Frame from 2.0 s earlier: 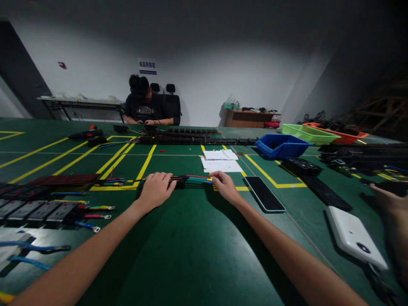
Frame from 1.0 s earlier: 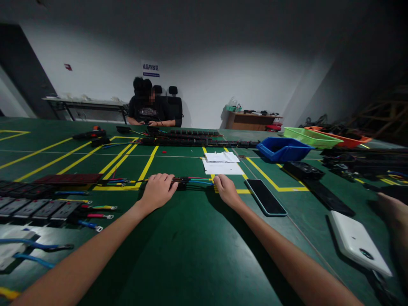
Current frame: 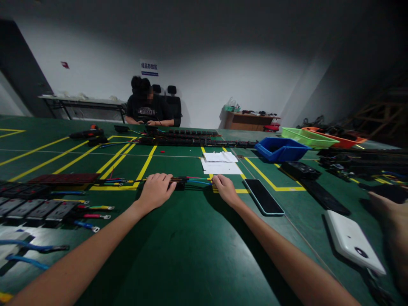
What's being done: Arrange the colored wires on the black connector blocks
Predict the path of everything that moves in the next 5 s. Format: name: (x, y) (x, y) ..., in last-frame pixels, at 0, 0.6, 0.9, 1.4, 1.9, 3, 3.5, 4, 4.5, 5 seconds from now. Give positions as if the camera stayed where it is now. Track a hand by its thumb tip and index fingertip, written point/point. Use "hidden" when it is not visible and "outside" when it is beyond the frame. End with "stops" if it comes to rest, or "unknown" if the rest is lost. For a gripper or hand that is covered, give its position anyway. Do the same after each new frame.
black connector block with colored wires: (179, 183) (179, 183) (179, 183) (179, 183) (180, 183) (178, 183) (179, 187) (180, 204) (181, 211) (180, 210)
left hand: (176, 182)/(173, 179) (176, 182)/(174, 179) (176, 182)/(173, 179) (176, 182)/(173, 179) (176, 182)/(173, 179) (175, 182)/(172, 179) (176, 185)/(172, 184) (178, 203)/(172, 199) (176, 213)/(172, 204) (177, 213)/(172, 206)
right hand: (214, 176)/(213, 184) (213, 176)/(213, 184) (214, 176)/(213, 184) (213, 176)/(213, 184) (213, 176)/(213, 184) (213, 177)/(212, 184) (214, 180)/(213, 189) (222, 194)/(219, 201) (229, 204)/(225, 203) (228, 209)/(222, 205)

